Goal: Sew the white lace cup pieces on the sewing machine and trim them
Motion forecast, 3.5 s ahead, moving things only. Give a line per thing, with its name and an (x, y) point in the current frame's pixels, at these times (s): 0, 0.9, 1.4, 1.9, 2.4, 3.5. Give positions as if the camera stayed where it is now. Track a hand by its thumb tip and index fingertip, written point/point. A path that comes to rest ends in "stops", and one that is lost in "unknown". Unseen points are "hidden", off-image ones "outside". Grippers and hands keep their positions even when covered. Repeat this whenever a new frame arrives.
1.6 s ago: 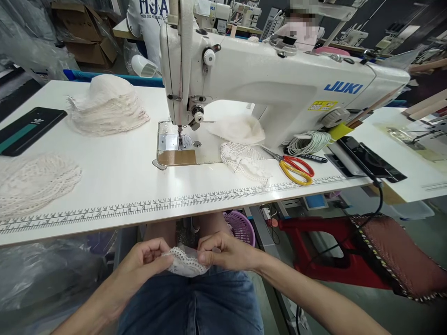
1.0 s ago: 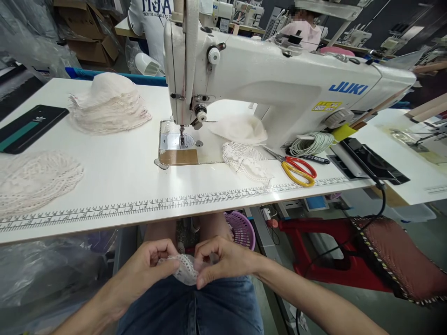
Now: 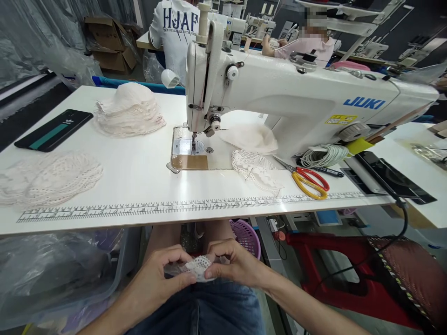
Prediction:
white lace cup piece: (196, 268) (195, 273) (164, 239) (184, 172) (188, 167) (185, 137)
left hand: (197, 271)/(196, 274) (196, 262)/(191, 277) (180, 201)/(176, 212) (197, 154)/(194, 159) (189, 143)/(192, 151) (199, 152)/(198, 157)
right hand: (203, 278)/(208, 274) (194, 275)/(200, 271) (184, 216)/(196, 226) (209, 160)/(198, 161) (208, 162)/(199, 162) (205, 161)/(197, 158)

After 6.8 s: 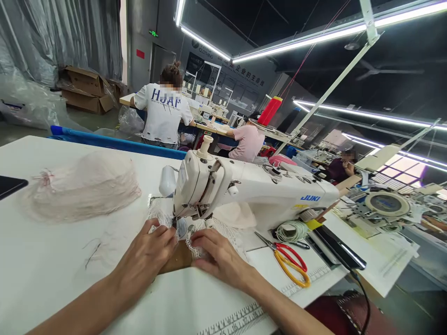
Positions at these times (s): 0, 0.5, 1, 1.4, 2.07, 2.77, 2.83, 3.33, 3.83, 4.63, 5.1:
white lace cup piece: (163, 214) (163, 212) (162, 215) (161, 218) (163, 216) (163, 214) (163, 215) (162, 215) (163, 215) (161, 224) outside
white lace cup piece: (217, 238) (217, 236) (228, 230) stops
right hand: (194, 259)/(192, 249) (202, 244)/(201, 253) (192, 239)/(188, 241) (190, 234)/(184, 234) (188, 232)/(183, 233) (190, 235)/(181, 234) (190, 235)/(181, 235) (187, 245)/(180, 239) (186, 250)/(180, 244) (195, 240)/(202, 241) outside/(179, 298)

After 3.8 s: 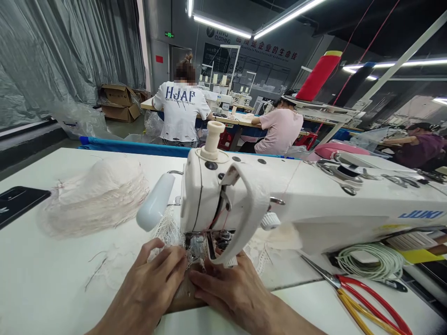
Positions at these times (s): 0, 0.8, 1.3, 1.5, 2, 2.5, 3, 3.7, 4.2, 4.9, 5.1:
white lace cup piece: (170, 233) (169, 243) outside hidden hidden hidden hidden hidden hidden outside (211, 329)
left hand: (179, 266)/(192, 269) (176, 223)/(176, 231) outside unknown
right hand: (198, 286)/(191, 275) (211, 267)/(222, 267) unknown

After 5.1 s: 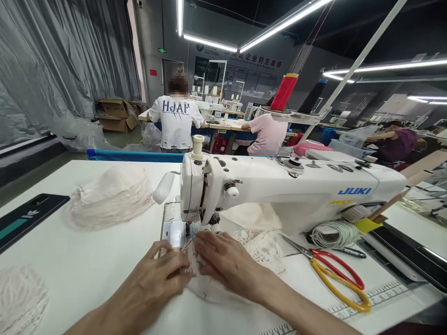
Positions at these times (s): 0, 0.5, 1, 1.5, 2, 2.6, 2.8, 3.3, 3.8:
white lace cup piece: (207, 284) (210, 251) (205, 247) (199, 234) (198, 234) (196, 231) (195, 242) hidden hidden
left hand: (187, 273)/(195, 279) (185, 248)/(193, 246) (179, 243)/(191, 241) (182, 246)/(191, 250) (183, 248)/(191, 250) (169, 235)/(185, 230) (164, 261)/(180, 238) unknown
right hand: (200, 267)/(196, 254) (210, 230)/(206, 236) (203, 235)/(200, 236) (199, 256)/(190, 254) (193, 268)/(188, 255) (193, 247)/(192, 238) (200, 260)/(195, 265) unknown

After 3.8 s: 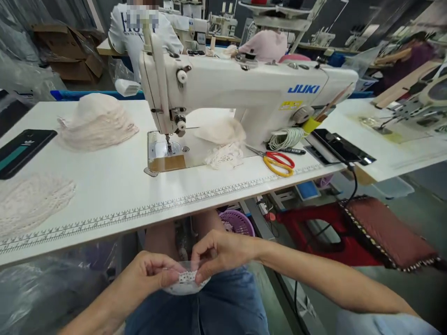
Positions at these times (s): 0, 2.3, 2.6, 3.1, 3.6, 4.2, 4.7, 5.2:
white lace cup piece: (186, 280) (180, 240) (170, 265) (172, 268) (167, 274) (167, 287) (167, 287) (163, 285)
white lace cup piece: (226, 155) (218, 226) (201, 271) (183, 263) (177, 265) (172, 283) (172, 283) (167, 282)
left hand: (183, 274)/(185, 279) (182, 238)/(180, 247) (183, 241)/(193, 239) (167, 262)/(181, 247) (162, 264)/(172, 264) (156, 283)/(161, 294) (168, 289)/(164, 299) (163, 291)/(153, 304)
right hand: (199, 286)/(197, 277) (233, 236)/(223, 246) (187, 247)/(183, 246) (177, 250)/(181, 249) (179, 255)/(182, 256) (182, 298)/(175, 277) (180, 291)/(177, 285) (176, 287)/(176, 284)

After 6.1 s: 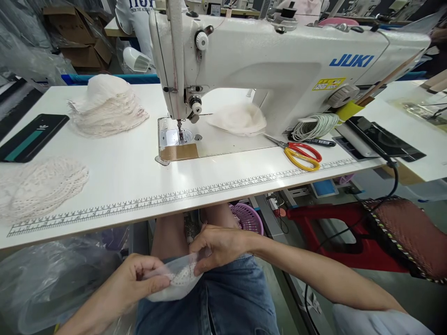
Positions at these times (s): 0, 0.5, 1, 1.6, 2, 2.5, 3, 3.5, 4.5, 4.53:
white lace cup piece: (175, 280) (185, 280) (185, 288) (187, 287) (188, 282) (184, 283) (187, 281) (189, 272) stops
white lace cup piece: (178, 277) (188, 277) (188, 285) (189, 284) (191, 279) (188, 280) (190, 277) (191, 269) stops
left hand: (175, 276)/(171, 291) (185, 290)/(181, 293) (188, 290)/(169, 297) (189, 291)/(173, 296) (187, 287)/(178, 291) (190, 286)/(182, 289) (192, 280)/(187, 280) (187, 278)/(188, 274) (186, 268)/(187, 283) (186, 268)/(187, 283)
right hand: (198, 276)/(197, 270) (197, 278)/(194, 274) (193, 292)/(197, 281) (198, 281)/(194, 280) (202, 280)/(201, 277) (207, 284)/(202, 280) (200, 283)/(200, 274) (201, 279)/(199, 271) (201, 281)/(201, 274) (201, 282)/(201, 275)

